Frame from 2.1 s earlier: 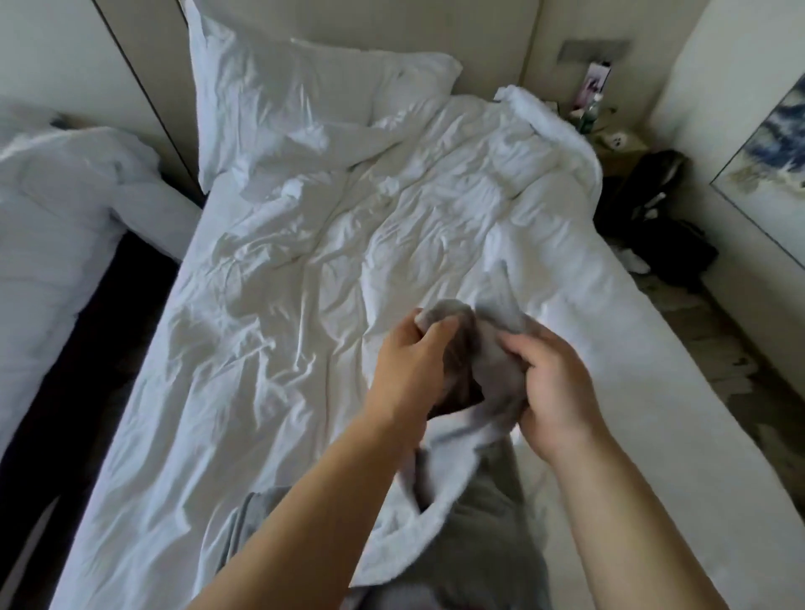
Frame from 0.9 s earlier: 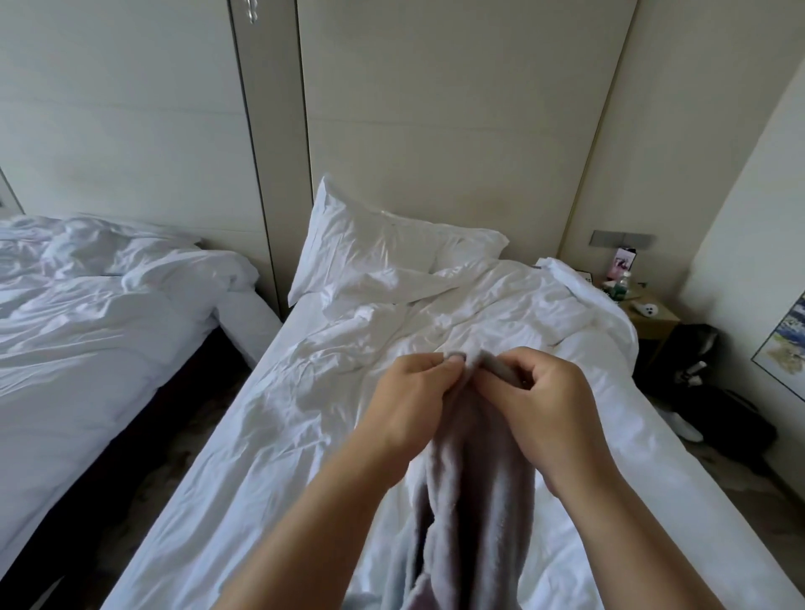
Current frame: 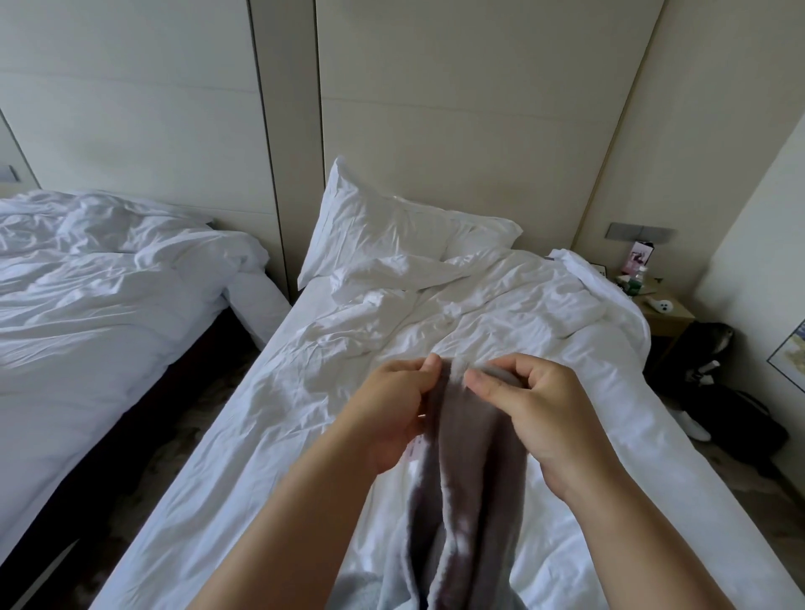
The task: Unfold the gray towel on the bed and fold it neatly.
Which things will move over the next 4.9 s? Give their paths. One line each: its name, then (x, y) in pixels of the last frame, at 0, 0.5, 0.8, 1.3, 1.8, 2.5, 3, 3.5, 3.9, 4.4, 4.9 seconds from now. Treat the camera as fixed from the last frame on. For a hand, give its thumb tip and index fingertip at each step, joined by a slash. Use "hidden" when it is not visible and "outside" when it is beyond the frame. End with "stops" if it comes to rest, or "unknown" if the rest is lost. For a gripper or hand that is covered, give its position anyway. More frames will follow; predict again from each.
gray towel: (465, 503) (459, 515) (447, 516) (376, 410) (413, 267) (452, 234) (422, 401) outside (423, 422) (422, 411) (426, 437)
left hand: (439, 359)/(469, 372) (468, 365)/(488, 374) (433, 378)/(465, 370) (275, 220)/(302, 204) (184, 81)/(203, 55) (195, 18)/(209, 25) (297, 285)/(292, 298) outside (357, 316)/(370, 328) (368, 390)/(354, 405) (353, 428)/(348, 443)
right hand: (463, 372)/(469, 375) (463, 373)/(466, 372) (441, 401)/(449, 375) (463, 431)/(461, 422) (612, 186)/(611, 184) (695, 97)/(713, 95) (590, 314)/(580, 324) outside (501, 353)/(497, 355) (504, 416)/(503, 426) (507, 472)/(500, 478)

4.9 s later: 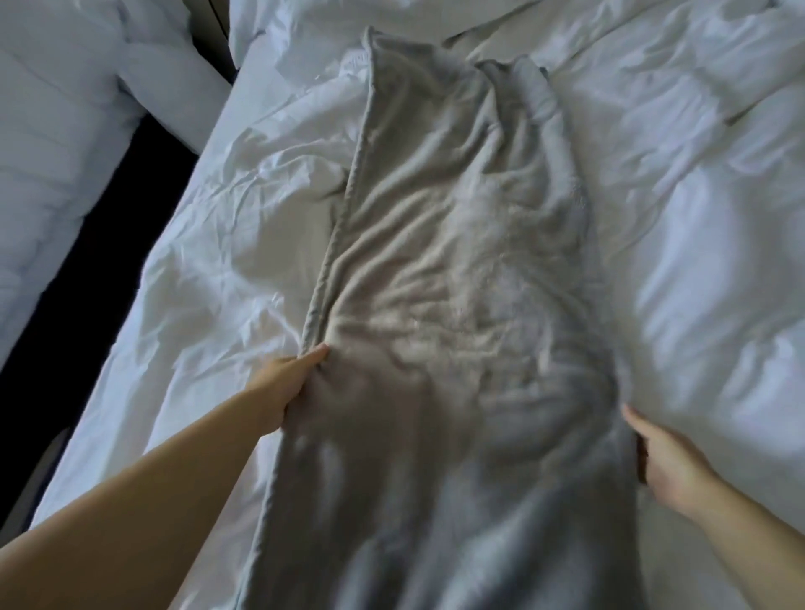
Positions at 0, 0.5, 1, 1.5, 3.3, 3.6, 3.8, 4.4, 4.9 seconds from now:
gray towel: (465, 352) (453, 447) (451, 593) outside hidden hidden hidden hidden outside
left hand: (332, 346)/(327, 369) outside (285, 552)/(240, 523) outside unknown
right hand: (615, 407)/(599, 417) outside (669, 597)/outside outside unknown

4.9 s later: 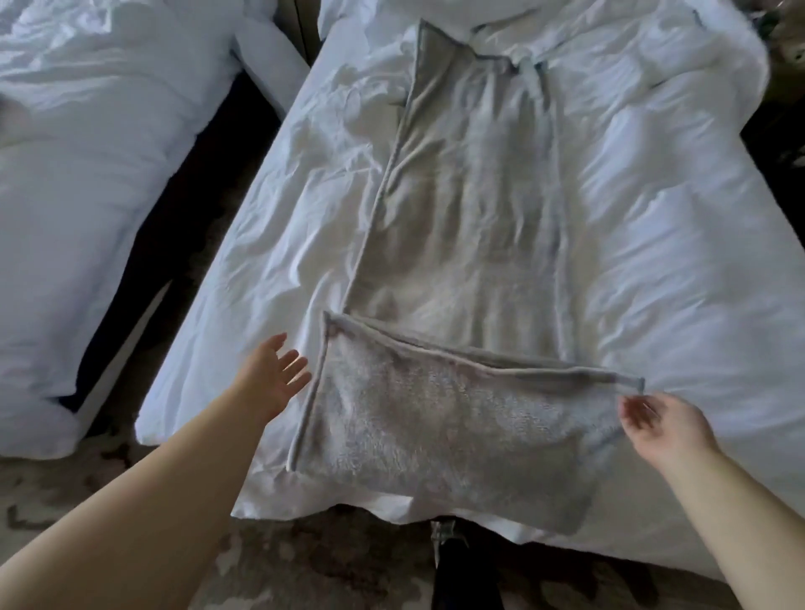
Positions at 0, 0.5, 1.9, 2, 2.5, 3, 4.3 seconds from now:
gray towel: (463, 302) (464, 329) (435, 406) (441, 372) (454, 301) (457, 303) (450, 337)
left hand: (288, 338)/(291, 340) (330, 436)/(323, 451) (219, 493)/(221, 489) (232, 433)/(234, 426) (315, 390)/(311, 384) (313, 404)/(310, 410) (269, 395)/(263, 407)
right hand: (648, 397)/(638, 396) (559, 493)/(554, 496) (691, 600)/(692, 604) (688, 526)/(691, 522) (563, 418)/(565, 425) (550, 423)/(572, 427) (626, 479)/(628, 478)

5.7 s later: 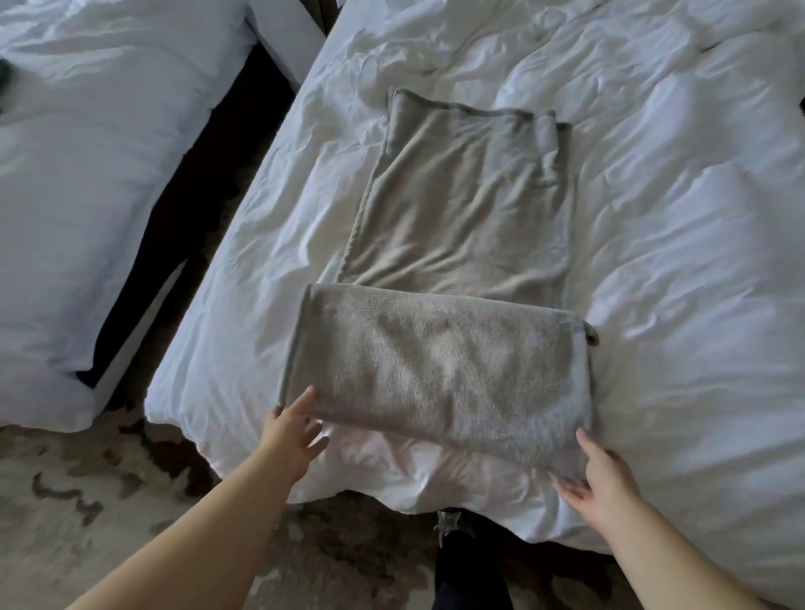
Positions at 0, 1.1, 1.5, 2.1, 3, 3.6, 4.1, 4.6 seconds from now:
gray towel: (453, 289) (458, 313) (428, 402) (455, 317) (452, 309) (448, 308) (448, 316) (457, 305)
left hand: (318, 388)/(301, 399) (288, 382)/(288, 394) (222, 495)/(217, 500) (302, 292)/(306, 298) (307, 336)/(311, 338) (331, 326)/(314, 327) (353, 288)/(324, 279) (386, 191)/(377, 199)
right hand: (571, 429)/(580, 445) (616, 444)/(617, 437) (623, 591)/(630, 571) (627, 326)/(618, 330) (578, 379)/(573, 378) (559, 379)/(571, 399) (560, 344)/(580, 354) (553, 216)/(558, 219)

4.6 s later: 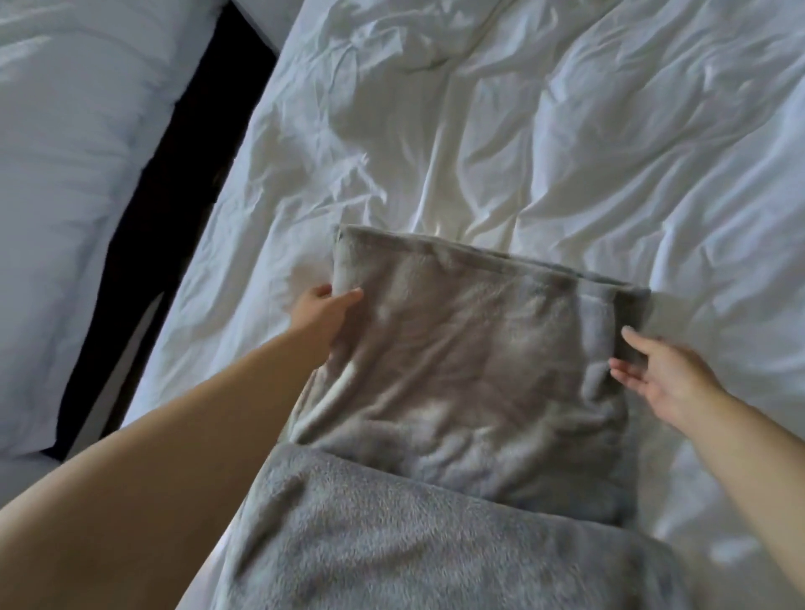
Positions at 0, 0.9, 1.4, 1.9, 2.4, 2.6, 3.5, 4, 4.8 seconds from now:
gray towel: (465, 447) outside outside outside outside outside outside outside outside
left hand: (363, 291)/(353, 294) outside outside outside/(300, 539) (349, 543)/(335, 480) (349, 543)/(336, 482) outside/(424, 594) outside outside
right hand: (617, 331)/(624, 336) outside outside outside (480, 576)/(512, 517) (558, 609)/(599, 556) outside outside outside

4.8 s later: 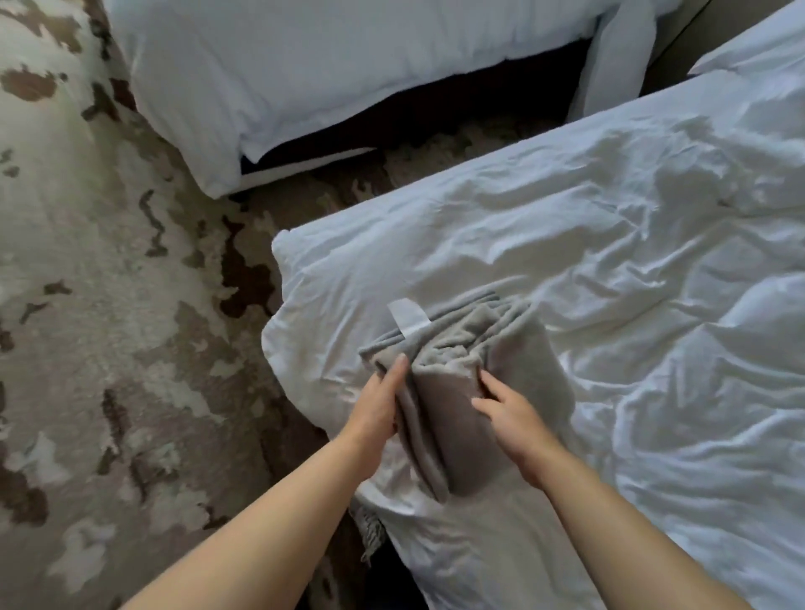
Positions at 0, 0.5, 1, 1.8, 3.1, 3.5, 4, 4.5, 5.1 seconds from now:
gray towel: (465, 390) (480, 388) (465, 383) (447, 371) stops
left hand: (407, 353)/(416, 362) (457, 377)/(430, 347) (433, 353)/(421, 313) (435, 360)/(424, 327) (448, 370)/(428, 333) (429, 368)/(413, 337) (427, 360)/(409, 333) (443, 334)/(419, 302) (412, 336)/(393, 317)
right hand: (471, 400)/(475, 370) (527, 360)/(539, 343) (501, 323)/(511, 340) (452, 346)/(448, 312) (462, 384)/(454, 337) (459, 354)/(462, 314) (452, 344)/(455, 308) (460, 340)/(451, 310) (446, 320)/(447, 290)

